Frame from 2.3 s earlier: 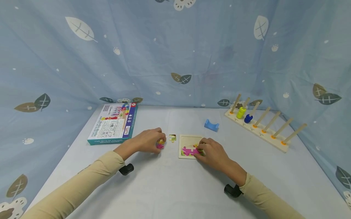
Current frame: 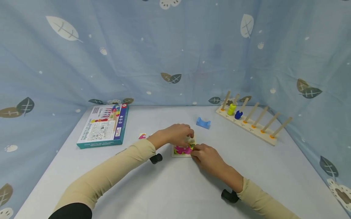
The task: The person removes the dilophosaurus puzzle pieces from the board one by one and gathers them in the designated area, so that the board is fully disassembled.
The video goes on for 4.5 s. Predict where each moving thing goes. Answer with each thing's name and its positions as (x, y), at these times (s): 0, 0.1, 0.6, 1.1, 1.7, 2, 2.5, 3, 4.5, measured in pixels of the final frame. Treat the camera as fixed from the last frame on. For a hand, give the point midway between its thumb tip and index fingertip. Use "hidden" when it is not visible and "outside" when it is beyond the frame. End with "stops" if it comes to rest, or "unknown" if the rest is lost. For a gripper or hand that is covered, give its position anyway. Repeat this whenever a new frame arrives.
yellow and green puzzle piece: (192, 145) (192, 145) (193, 144) (192, 144) (192, 143) (185, 137) (171, 140) (167, 144) (165, 145)
left hand: (189, 144) (191, 145) (192, 146) (192, 146) (192, 144) (187, 139) (171, 141) (166, 147) (165, 146)

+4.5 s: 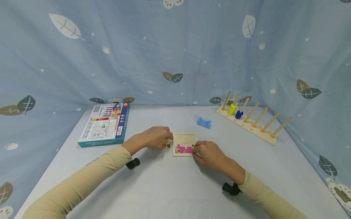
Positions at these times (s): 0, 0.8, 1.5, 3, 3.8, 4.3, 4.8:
pink and green corner puzzle piece: (179, 149) (179, 149) (180, 149) (171, 142) (150, 142) (141, 148) (140, 152)
left hand: (167, 145) (180, 149) (180, 152) (172, 146) (152, 147) (141, 153) (141, 157)
right hand: (192, 156) (185, 152) stops

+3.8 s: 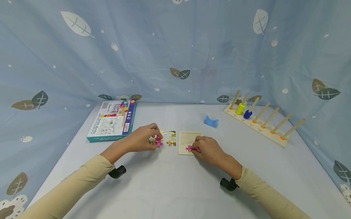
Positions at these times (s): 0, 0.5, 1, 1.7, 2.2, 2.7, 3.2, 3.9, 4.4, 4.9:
pink and green corner puzzle piece: (156, 140) (147, 146) (146, 149) (146, 149) (146, 151) stops
left hand: (157, 144) (147, 150) (147, 154) (148, 153) (163, 149) (179, 148) (191, 149) (193, 151) (193, 151) (188, 145)

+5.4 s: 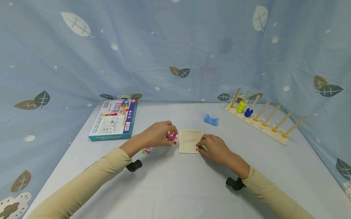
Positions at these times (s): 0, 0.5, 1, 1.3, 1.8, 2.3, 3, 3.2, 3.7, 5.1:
mostly pink edge puzzle piece: (171, 137) (160, 139) (158, 148) (159, 148) (158, 148) (159, 149) hidden hidden hidden hidden
green corner puzzle piece with pink tip: (200, 147) (200, 147) (200, 147) (200, 147) (200, 147) (200, 147) (200, 147) (200, 147) (201, 146) (178, 140)
left hand: (173, 140) (162, 142) (159, 152) (160, 153) (160, 152) (160, 152) (190, 149) (195, 148) (202, 151) (181, 144)
right hand: (196, 150) (196, 150) (196, 150) (196, 150) (197, 150) (198, 150) (198, 142) stops

